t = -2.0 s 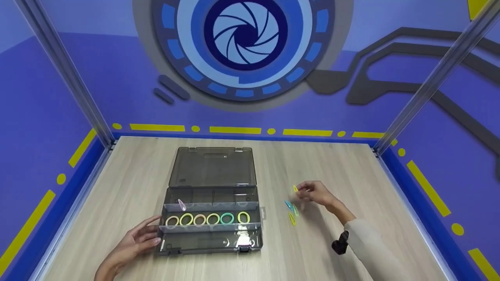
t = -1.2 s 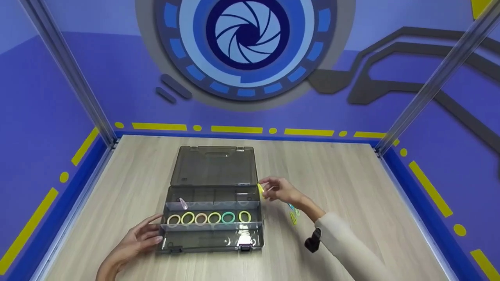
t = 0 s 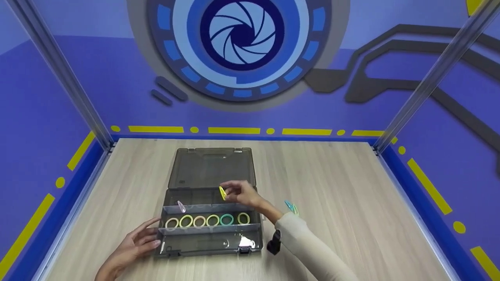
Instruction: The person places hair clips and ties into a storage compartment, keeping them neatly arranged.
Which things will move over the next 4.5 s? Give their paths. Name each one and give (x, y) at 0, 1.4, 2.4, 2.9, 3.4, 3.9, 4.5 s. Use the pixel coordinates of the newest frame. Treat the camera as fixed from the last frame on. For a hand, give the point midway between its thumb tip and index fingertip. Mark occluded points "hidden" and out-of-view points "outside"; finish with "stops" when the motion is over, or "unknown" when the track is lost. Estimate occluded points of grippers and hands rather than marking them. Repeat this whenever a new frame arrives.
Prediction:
yellow hair clip: (223, 193) (195, 203) stops
right hand: (227, 195) (202, 205) (211, 203) (219, 201) (240, 201) (281, 196) (298, 205)

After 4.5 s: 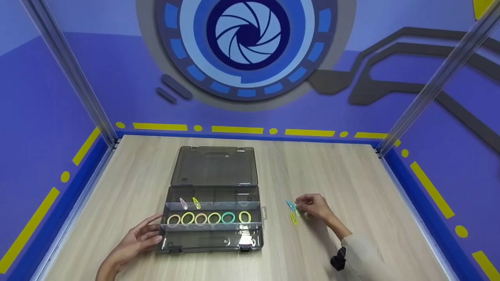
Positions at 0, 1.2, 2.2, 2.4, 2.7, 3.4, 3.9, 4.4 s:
light green hair clip: (297, 211) (299, 207) (269, 186) (260, 184) (248, 185) (222, 189) (214, 195) (211, 201)
right hand: (299, 205) (301, 208) (271, 188) (263, 187) (251, 186) (226, 190) (218, 197) (216, 201)

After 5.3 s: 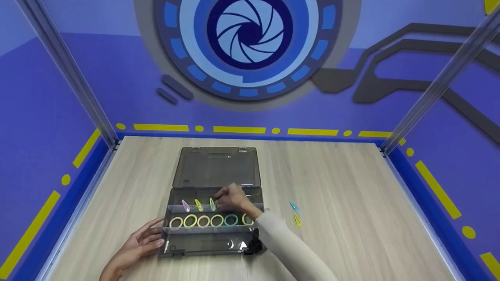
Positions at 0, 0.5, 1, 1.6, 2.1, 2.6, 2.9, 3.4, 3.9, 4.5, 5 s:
blue hair clip: (295, 207) (295, 207) (295, 207) (295, 207) (295, 207) (295, 207) (294, 206) (294, 206) (290, 204) (275, 196) (253, 190)
right hand: (220, 202) (234, 193) (261, 185) (286, 193) (299, 201) (299, 205) (297, 206) (297, 208) (294, 204) (278, 196) (256, 191)

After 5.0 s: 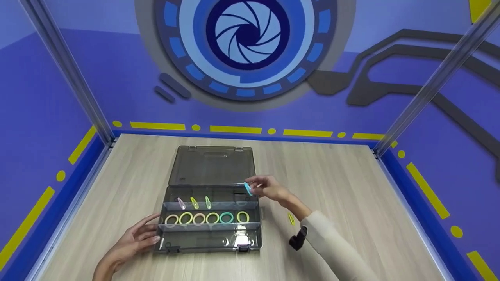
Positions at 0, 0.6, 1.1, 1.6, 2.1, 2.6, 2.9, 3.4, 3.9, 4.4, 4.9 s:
blue hair clip: (248, 188) (229, 190) (222, 197) (223, 201) stops
right hand: (251, 189) (232, 191) (227, 199) (228, 201) (226, 202) (233, 198) (239, 194) (270, 197) (289, 208) (294, 216) (293, 218)

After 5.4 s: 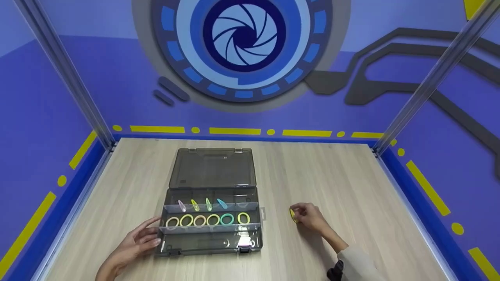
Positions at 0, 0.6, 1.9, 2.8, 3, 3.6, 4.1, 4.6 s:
yellow hair clip: (294, 215) (282, 196) (242, 189) (233, 198) (233, 199) (235, 201) stops
right hand: (295, 215) (286, 199) (246, 191) (238, 200) (240, 201) (241, 201) (243, 200) (252, 194)

